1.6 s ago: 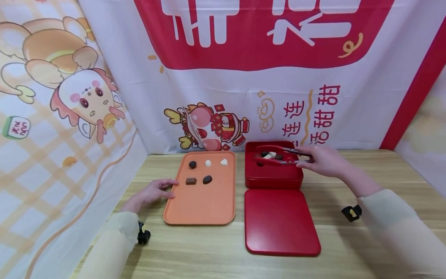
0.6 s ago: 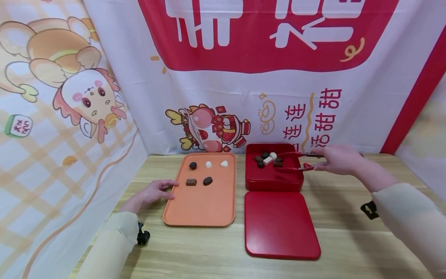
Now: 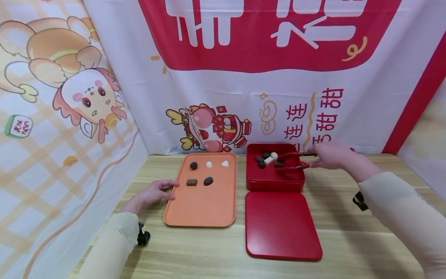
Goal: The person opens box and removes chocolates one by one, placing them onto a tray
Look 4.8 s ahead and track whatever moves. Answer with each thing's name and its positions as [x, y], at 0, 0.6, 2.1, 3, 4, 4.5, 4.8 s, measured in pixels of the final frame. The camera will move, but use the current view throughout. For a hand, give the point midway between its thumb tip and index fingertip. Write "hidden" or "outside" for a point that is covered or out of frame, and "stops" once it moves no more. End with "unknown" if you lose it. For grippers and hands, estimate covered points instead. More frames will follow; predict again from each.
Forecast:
red kitchen tongs: [300, 160] [297, 163] [295, 157] [262, 160] [244, 174] [244, 172] [248, 167]
brown rectangular chocolate: [279, 164] [276, 167] [269, 159] [234, 164] [224, 181] stops
right hand: [304, 160] [302, 163] [303, 159] [272, 161] [251, 173] [251, 171] [256, 165]

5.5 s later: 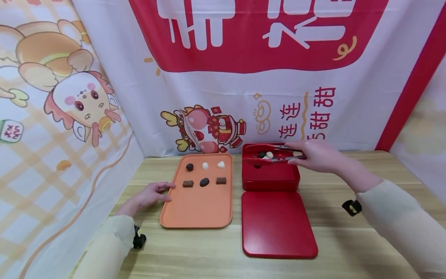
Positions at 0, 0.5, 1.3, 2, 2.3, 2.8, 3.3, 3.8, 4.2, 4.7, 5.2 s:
red kitchen tongs: [275, 153] [291, 157] [280, 163] [280, 165] [279, 165] [280, 164] [281, 161] [284, 157] [274, 159] [257, 170] [234, 180]
dark round chocolate: [257, 165] [257, 165] [257, 165] [255, 167] [254, 167] [254, 165] [256, 162] [253, 158] [246, 160] [228, 171] [209, 184]
right hand: [283, 155] [300, 159] [285, 163] [285, 166] [284, 165] [285, 166] [290, 162] [294, 160] [286, 162] [267, 169] [244, 181]

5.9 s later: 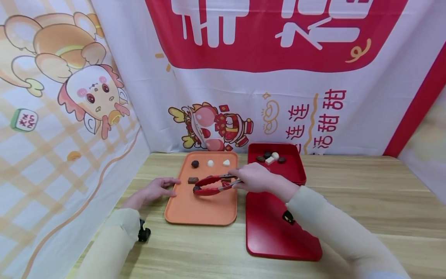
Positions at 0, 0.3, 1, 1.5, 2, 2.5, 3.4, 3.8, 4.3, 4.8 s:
red kitchen tongs: [219, 184] [212, 185] [211, 186] [229, 170] [259, 156] [286, 156] [294, 160] stops
right hand: [229, 185] [223, 186] [220, 186] [237, 169] [270, 158] [296, 159] stops

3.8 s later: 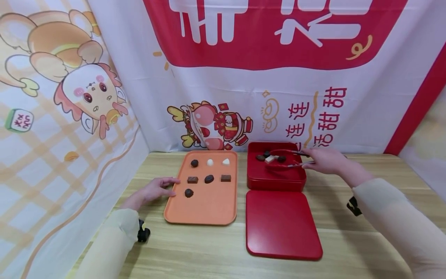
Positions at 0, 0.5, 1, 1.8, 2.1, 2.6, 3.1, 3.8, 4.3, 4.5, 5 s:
red kitchen tongs: [291, 158] [292, 160] [292, 159] [291, 163] [294, 162] [291, 156] [278, 159] [262, 172] [246, 183] [238, 185] [231, 185]
white rectangular chocolate: [270, 159] [270, 161] [270, 163] [267, 165] [268, 163] [262, 155] [247, 158] [231, 173] [217, 185] [212, 188] [205, 190]
right hand: [297, 159] [298, 161] [299, 160] [298, 164] [302, 165] [302, 159] [291, 163] [273, 174] [256, 184] [249, 186] [240, 186]

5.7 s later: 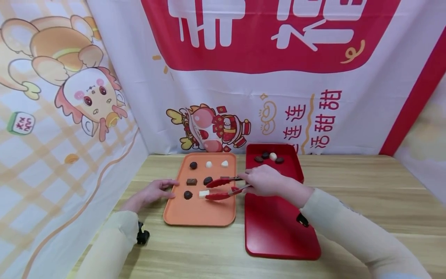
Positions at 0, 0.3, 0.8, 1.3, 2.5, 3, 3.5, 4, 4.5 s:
red kitchen tongs: [230, 188] [242, 179] [279, 156] [284, 160] [278, 162] [277, 162] [277, 163] [283, 158] [290, 157]
right hand: [239, 187] [251, 180] [288, 160] [294, 163] [284, 163] [284, 163] [283, 166] [290, 160] [298, 161]

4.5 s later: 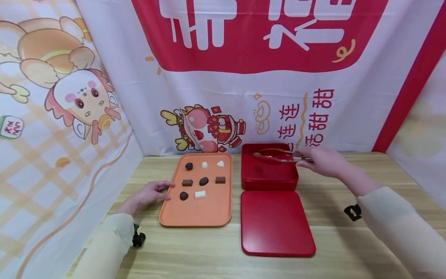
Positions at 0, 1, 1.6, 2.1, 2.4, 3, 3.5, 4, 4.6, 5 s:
red kitchen tongs: [284, 156] [261, 171] [248, 180] [242, 183] [242, 185] [244, 177] [272, 155] [281, 154] [277, 155] [276, 156]
brown oval chocolate: [257, 155] [233, 172] [223, 183] [219, 190] stops
right hand: [292, 159] [271, 171] [257, 179] [251, 185] [249, 186] [254, 177] [280, 158] [288, 157] [284, 157] [282, 157]

